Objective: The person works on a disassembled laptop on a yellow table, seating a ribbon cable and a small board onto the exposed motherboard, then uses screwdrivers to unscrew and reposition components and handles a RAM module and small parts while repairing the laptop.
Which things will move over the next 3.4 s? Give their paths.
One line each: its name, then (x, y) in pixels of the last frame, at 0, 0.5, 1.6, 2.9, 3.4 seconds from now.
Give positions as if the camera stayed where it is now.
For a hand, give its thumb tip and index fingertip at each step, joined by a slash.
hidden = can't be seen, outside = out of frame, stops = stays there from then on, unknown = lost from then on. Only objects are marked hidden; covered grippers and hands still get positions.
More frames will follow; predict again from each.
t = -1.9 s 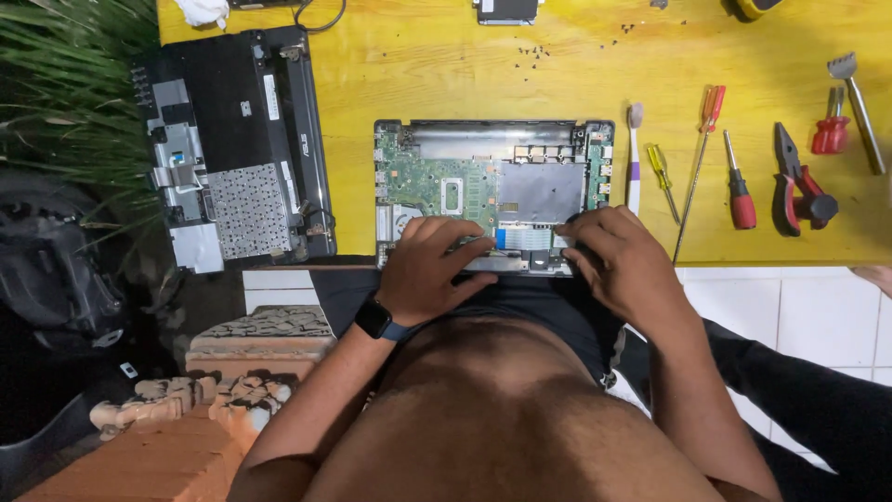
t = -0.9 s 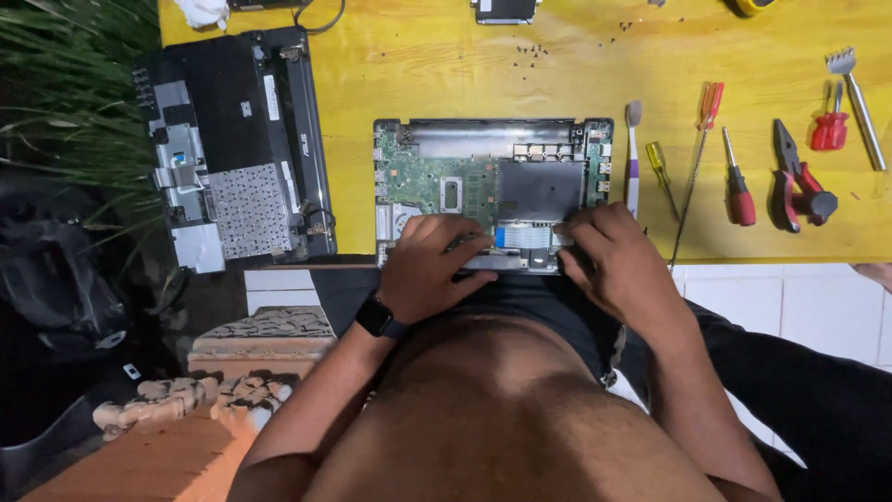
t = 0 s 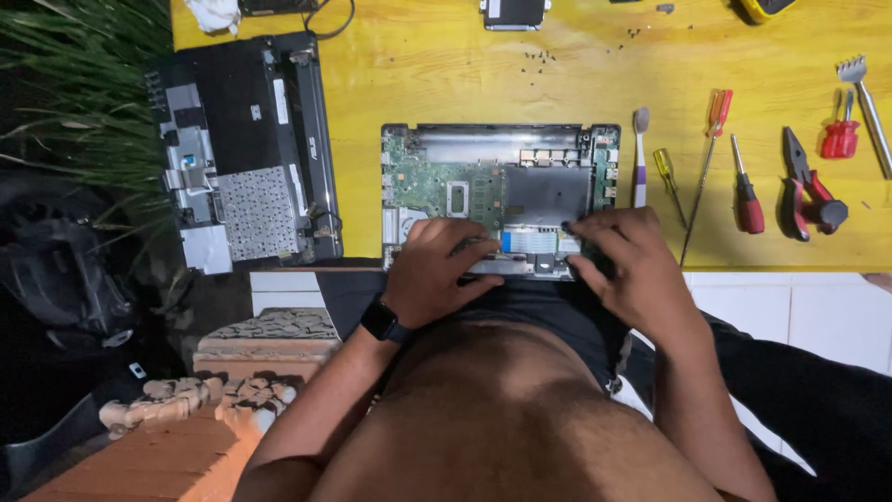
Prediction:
right hand: (573, 255)/(573, 229) (659, 221)/(663, 198) (691, 204)/(689, 182) (701, 197)/(701, 172) (709, 198)/(708, 178)

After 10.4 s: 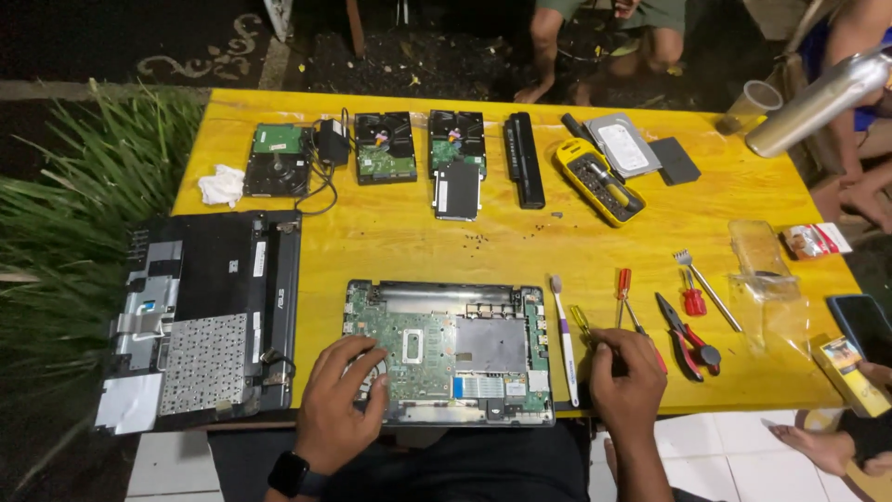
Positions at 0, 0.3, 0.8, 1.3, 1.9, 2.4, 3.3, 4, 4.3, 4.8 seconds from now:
left hand: (380, 383)/(385, 357) (380, 384)/(385, 357) (375, 384)/(381, 359) (374, 383)/(381, 358) (374, 385)/(380, 360) (373, 385)/(381, 361) (504, 417)/(503, 381) (507, 403)/(508, 382) stops
right hand: (604, 351)/(594, 339) (604, 349)/(594, 336) (602, 353)/(594, 340) (599, 355)/(592, 341) (599, 353)/(591, 340) (627, 366)/(623, 351) (544, 415)/(535, 398) (543, 423)/(537, 407) stops

